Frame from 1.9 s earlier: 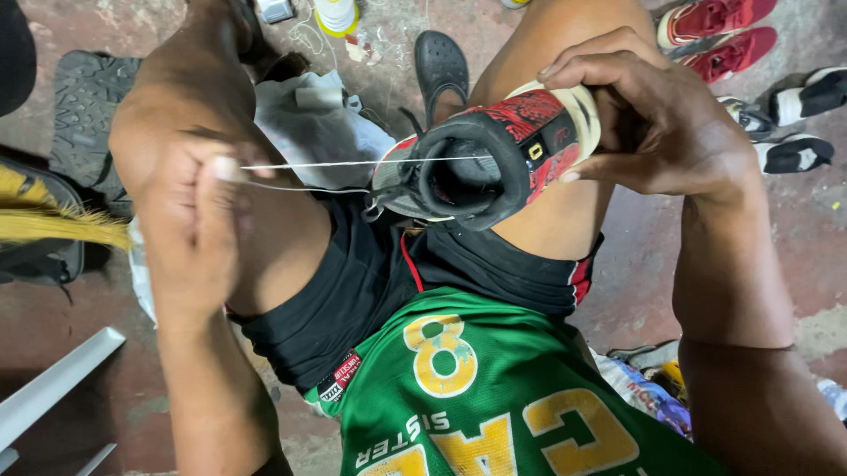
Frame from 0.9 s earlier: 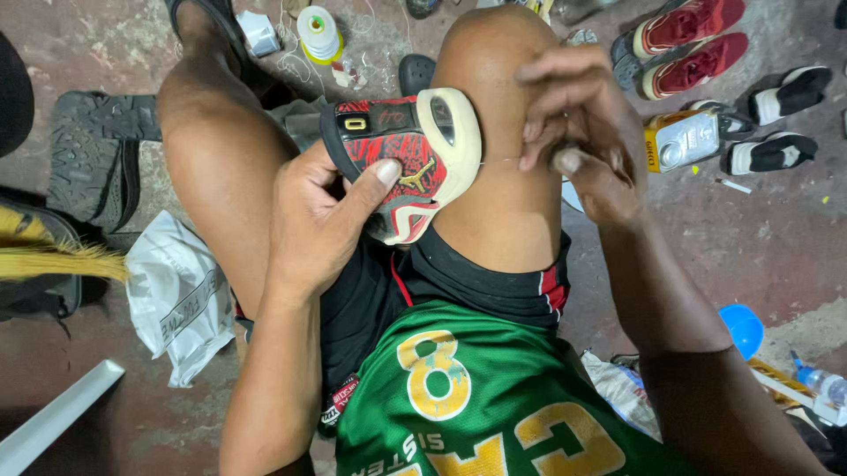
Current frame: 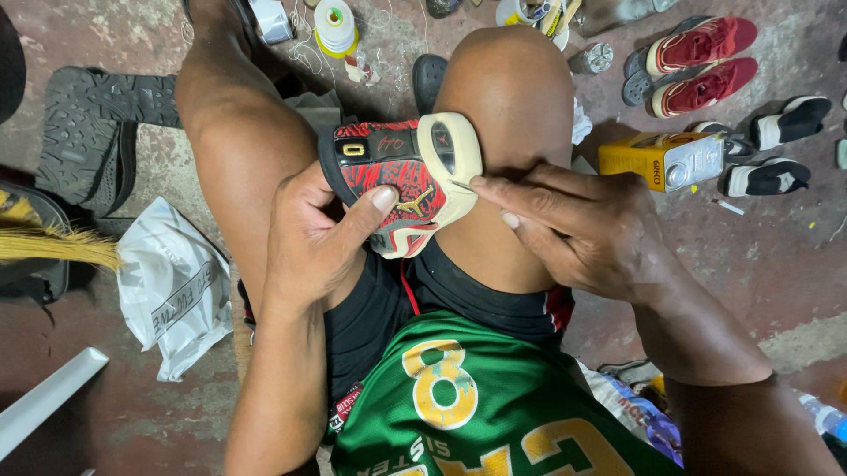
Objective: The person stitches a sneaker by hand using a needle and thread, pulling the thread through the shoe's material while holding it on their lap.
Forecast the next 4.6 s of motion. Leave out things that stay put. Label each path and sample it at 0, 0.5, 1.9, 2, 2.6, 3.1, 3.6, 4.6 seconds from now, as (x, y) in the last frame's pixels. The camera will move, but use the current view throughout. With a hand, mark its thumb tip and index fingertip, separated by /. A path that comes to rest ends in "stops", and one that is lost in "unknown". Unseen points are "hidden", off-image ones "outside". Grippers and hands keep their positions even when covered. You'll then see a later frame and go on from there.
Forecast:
red and black sneaker with cream sole: (404, 178) (404, 180) (420, 177) (429, 176) (433, 175) (420, 182) (409, 183) (406, 184)
wooden-handled stitching awl: (470, 184) (466, 188) hidden hidden (495, 190) hidden hidden hidden
left hand: (387, 194)/(395, 176) (392, 200)/(395, 177) (383, 219)/(384, 205) (400, 214)/(389, 201) (394, 196)/(395, 190) (423, 200)/(439, 181) (421, 198)/(427, 170) (419, 202)/(428, 180)
right hand: (505, 213)/(484, 178) (516, 215)/(479, 183) (513, 213)/(486, 183) (527, 206)/(495, 175) (522, 213)/(516, 191) (544, 202)/(515, 180) (528, 220)/(529, 199) (502, 210)/(474, 192)

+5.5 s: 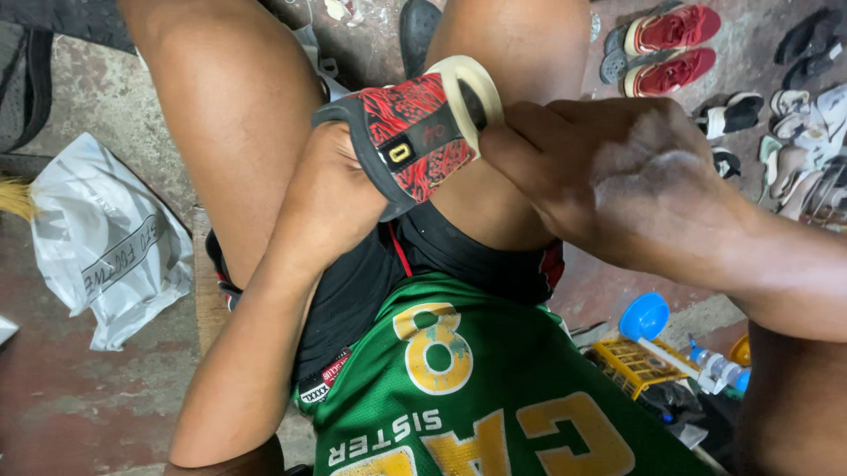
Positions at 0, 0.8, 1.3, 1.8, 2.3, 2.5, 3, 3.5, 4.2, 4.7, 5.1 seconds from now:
red and black sneaker with cream sole: (413, 136) (416, 133) (411, 139) (390, 135) (381, 151) (403, 135) (403, 135) (402, 132) (384, 137) (396, 144) (402, 150)
wooden-handled stitching awl: hidden (496, 142) (691, 163) (797, 110) (674, 153) (631, 168) (536, 202) (588, 219) (607, 134) (619, 82) (457, 215)
white stitching thread: hidden hidden hidden (496, 142) (481, 171) (476, 170) (435, 192) (475, 198) (510, 117) (509, 99) (514, 109)
left hand: (434, 158)/(443, 136) (422, 167)/(432, 143) (430, 171)/(442, 140) (393, 170)/(412, 140) (327, 196)/(337, 170) (385, 224)/(376, 197) (412, 186)/(411, 178) (429, 216)/(449, 156) (475, 237)/(444, 117) (477, 220)/(424, 106) (482, 225)/(433, 101)
right hand: (533, 178)/(506, 150) (508, 157)/(548, 152) (474, 174)/(526, 164) (527, 162)/(604, 156) (493, 197)/(543, 170) (491, 202)/(541, 171) (468, 234)/(490, 186) (517, 240)/(528, 225) (615, 152)/(634, 127) (617, 108)/(586, 94) (491, 219)/(473, 174)

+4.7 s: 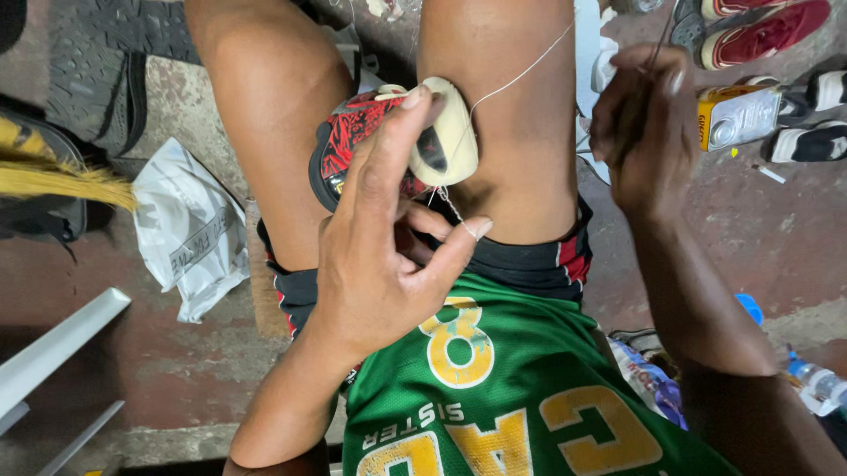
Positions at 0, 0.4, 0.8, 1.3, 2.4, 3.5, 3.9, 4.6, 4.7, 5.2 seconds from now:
red and black sneaker with cream sole: (390, 143) (398, 149) (418, 137) (446, 129) (400, 142) (438, 110) (348, 167) (354, 143) (348, 130) (360, 113)
wooden-handled stitching awl: (651, 63) (469, 211) (527, 179) (574, 126) (505, 125) (559, 109) hidden hidden hidden hidden
white stitching thread: (496, 93) (504, 103) (515, 196) (559, 151) (299, 139) (321, 112) (459, 74) (433, 69) (426, 61) (499, 41)
left hand: (477, 216)/(403, 106) (482, 221)/(416, 100) (376, 168)/(383, 152) (439, 176)/(418, 174) (235, 157)/(231, 134) (260, 150)/(231, 116) (293, 176)/(288, 199) (256, 120)/(256, 139) (254, 128)/(255, 143) (321, 150)/(326, 123)
right hand: (649, 92)/(614, 80) (507, 215)/(481, 170) (464, 212)/(478, 114) (479, 194)/(517, 79) (438, 157)/(435, 74) (490, 150)/(502, 67) (378, 213)/(370, 119) (376, 186)/(382, 97) (374, 185)/(376, 98) (406, 173)/(420, 56)

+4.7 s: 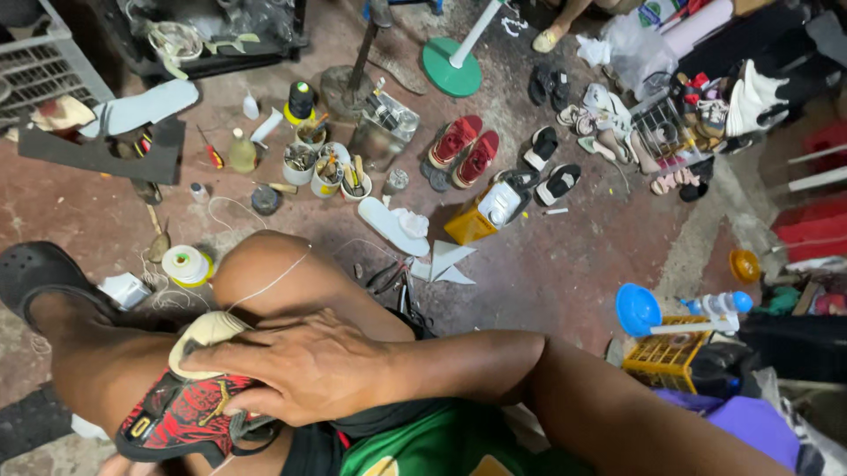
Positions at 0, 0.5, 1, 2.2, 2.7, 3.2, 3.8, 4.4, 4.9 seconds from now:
red and black sneaker with cream sole: (192, 397) (213, 368) (245, 351) (253, 352) (258, 359) (255, 379) (266, 367) (259, 370) (253, 374)
wooden-handled stitching awl: hidden hidden (277, 331) (329, 276) (280, 299) (198, 412) (179, 334) (209, 303) (369, 222)
white stitching thread: (271, 284) (283, 263) (110, 426) (291, 317) (256, 330) (105, 455) (96, 450) (97, 465) (286, 282)
left hand: (149, 434)/(156, 447) (199, 416)/(196, 391) (191, 397)/(196, 376) (207, 402)/(199, 448) (213, 408)/(204, 381) (221, 403)/(227, 400) (220, 406)/(228, 405) (220, 415)/(222, 438) outside
right hand: (233, 418)/(199, 364) (246, 395)/(206, 327) (310, 367)/(231, 288) (322, 315)/(321, 310) (253, 327)/(277, 330) (161, 461)/(185, 429) (128, 383)/(186, 372) (168, 335)/(213, 338) (333, 178)/(350, 197)

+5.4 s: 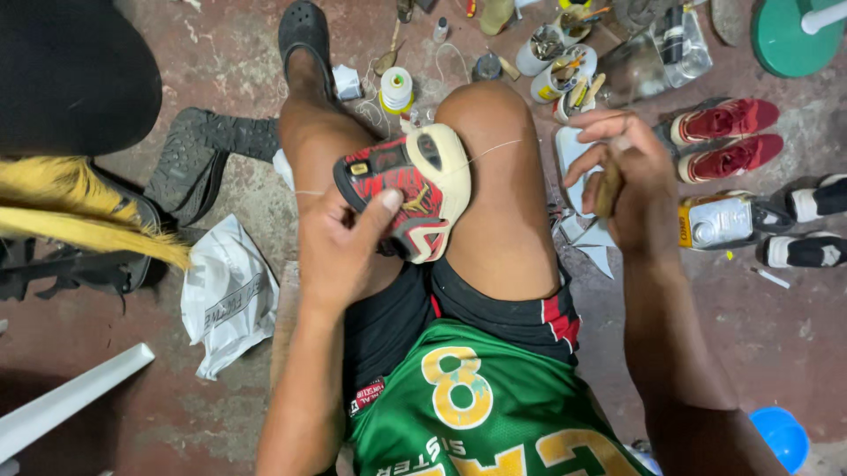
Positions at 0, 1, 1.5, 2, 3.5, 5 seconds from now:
red and black sneaker with cream sole: (408, 192) (459, 187) (418, 171) (403, 151) (427, 202) (480, 185)
wooden-handled stitching awl: (609, 185) (575, 186) hidden hidden (530, 225) (539, 197)
left hand: (394, 194)/(397, 181) (439, 176)/(445, 176) (402, 162)/(418, 147) (374, 149)/(396, 136) (420, 181)/(433, 177) (489, 173)/(497, 169)
right hand: (622, 133)/(591, 139) (523, 201)/(539, 127) (460, 216)/(480, 120) (456, 205)/(484, 109) (475, 250)/(505, 146) (559, 239)/(553, 201)

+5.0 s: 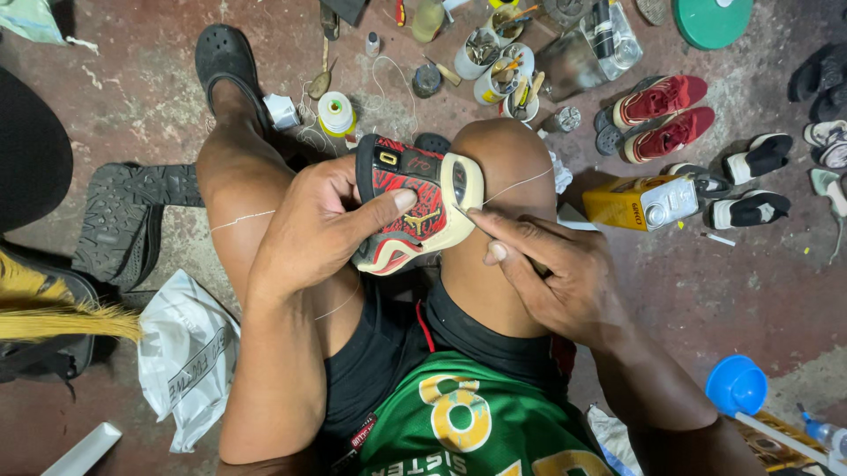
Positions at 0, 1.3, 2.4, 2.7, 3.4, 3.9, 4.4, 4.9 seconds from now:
red and black sneaker with cream sole: (417, 201) (424, 190) (406, 187) (404, 186) (420, 192) (425, 195) (441, 199) (432, 200)
white stitching thread: (245, 218) (245, 218) (245, 218) (245, 218) (214, 199) (356, 244) (275, 250) (285, 241)
left hand: (411, 199)/(421, 191) (432, 215)/(430, 192) (426, 212)/(421, 197) (427, 212)/(421, 200) (373, 222)/(366, 191) (324, 265)/(327, 267) (417, 221)/(428, 211) (437, 216)/(448, 204)
right hand: (493, 248)/(479, 213) (520, 260)/(492, 214) (501, 231)/(475, 199) (500, 223)/(482, 203) (529, 225)/(503, 200) (546, 206)/(546, 187) (532, 225)/(517, 207) (521, 220)/(512, 207)

